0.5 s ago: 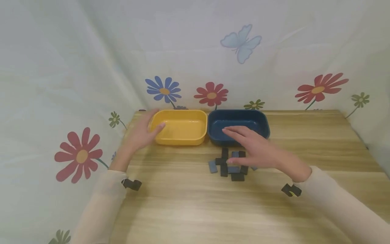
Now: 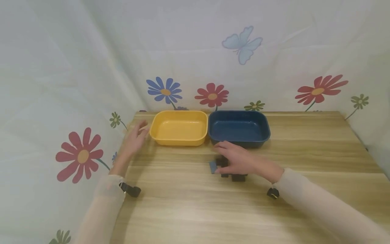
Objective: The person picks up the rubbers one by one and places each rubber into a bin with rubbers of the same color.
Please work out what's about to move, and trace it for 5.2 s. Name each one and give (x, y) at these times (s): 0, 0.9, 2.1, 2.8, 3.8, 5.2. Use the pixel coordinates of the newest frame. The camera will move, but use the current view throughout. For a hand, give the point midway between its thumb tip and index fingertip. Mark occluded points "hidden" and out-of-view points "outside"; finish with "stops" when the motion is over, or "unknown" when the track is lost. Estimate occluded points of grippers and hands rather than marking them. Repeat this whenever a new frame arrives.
blue-grey rubber: (213, 167) (213, 167) (213, 167) (213, 167) (205, 161) (179, 122)
left hand: (145, 123) (150, 128) stops
right hand: (210, 160) (208, 166) (209, 167) (209, 166) (201, 161) (177, 122)

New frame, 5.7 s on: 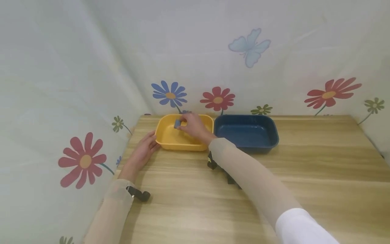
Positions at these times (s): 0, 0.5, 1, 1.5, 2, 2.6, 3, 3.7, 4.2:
blue-grey rubber: (177, 124) (180, 129) (182, 130) stops
right hand: (175, 125) (178, 129) (180, 131) (181, 132) (180, 132) (200, 136) (227, 154) (238, 164) (238, 164)

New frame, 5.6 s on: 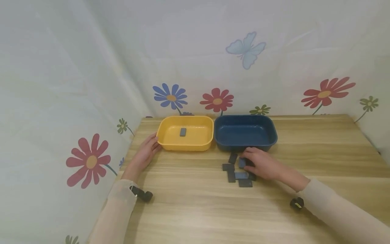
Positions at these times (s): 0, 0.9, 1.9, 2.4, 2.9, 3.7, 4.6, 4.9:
blue-grey rubber: (242, 163) (229, 143) (198, 121) (194, 124) (193, 128) (194, 133) stops
right hand: (237, 162) (226, 143) (195, 122) (191, 124) (190, 128) (192, 133) stops

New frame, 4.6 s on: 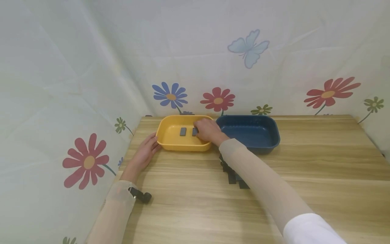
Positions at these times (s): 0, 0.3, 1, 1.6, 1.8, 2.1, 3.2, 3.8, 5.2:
right hand: (194, 132) (194, 132) (193, 132) (192, 124) (198, 129) (214, 144) (239, 174) (238, 172) (235, 174)

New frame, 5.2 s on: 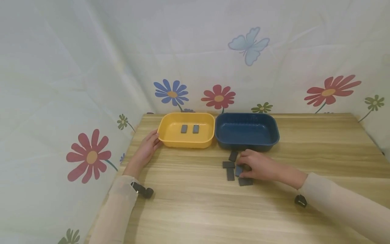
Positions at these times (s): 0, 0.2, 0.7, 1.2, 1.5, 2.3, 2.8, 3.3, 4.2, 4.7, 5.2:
blue-grey rubber: (239, 171) (239, 171) (240, 167) (223, 152) (210, 143) (194, 130) (183, 130) (180, 135) (181, 137) stops
right hand: (234, 170) (234, 171) (235, 165) (219, 151) (207, 143) (191, 129) (180, 130) (178, 135) stops

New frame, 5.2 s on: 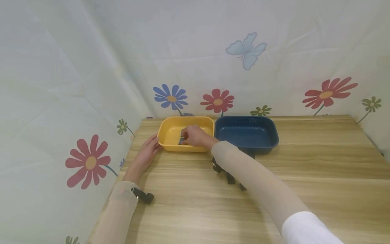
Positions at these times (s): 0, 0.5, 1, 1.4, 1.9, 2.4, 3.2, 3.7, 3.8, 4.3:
blue-grey rubber: (262, 171) (262, 171) (262, 171) (262, 171) (262, 171) (262, 171) (262, 172) (262, 171) (262, 172) (254, 157)
right hand: (179, 140) (179, 140) (180, 136) (186, 130) (210, 142) (241, 161) (255, 170) (256, 170) (257, 170) (250, 157)

